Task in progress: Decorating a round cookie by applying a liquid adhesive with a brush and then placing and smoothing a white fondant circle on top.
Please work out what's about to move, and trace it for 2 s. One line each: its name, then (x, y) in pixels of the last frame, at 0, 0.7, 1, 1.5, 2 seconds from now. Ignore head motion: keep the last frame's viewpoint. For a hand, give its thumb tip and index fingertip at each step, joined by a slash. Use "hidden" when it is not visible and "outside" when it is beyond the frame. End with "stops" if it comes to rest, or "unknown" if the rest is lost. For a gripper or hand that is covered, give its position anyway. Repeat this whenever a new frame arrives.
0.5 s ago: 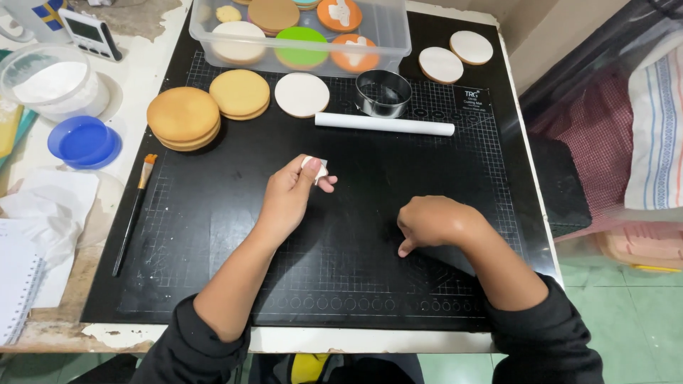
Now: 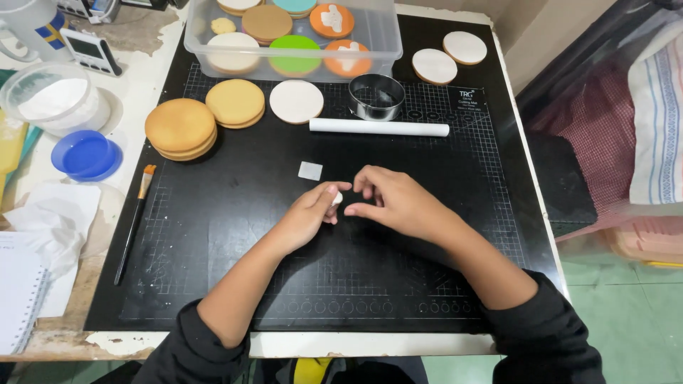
small lump of white fondant: (336, 198) (347, 193) (348, 193) (338, 219) (346, 227)
left hand: (330, 187)/(347, 189) (245, 160)/(250, 127) outside (227, 328)/(204, 318) (228, 311)/(220, 319)
right hand: (351, 208)/(357, 190) (351, 189)/(339, 179) (357, 192)/(340, 180) (336, 224)/(327, 211) (343, 233)/(335, 227)

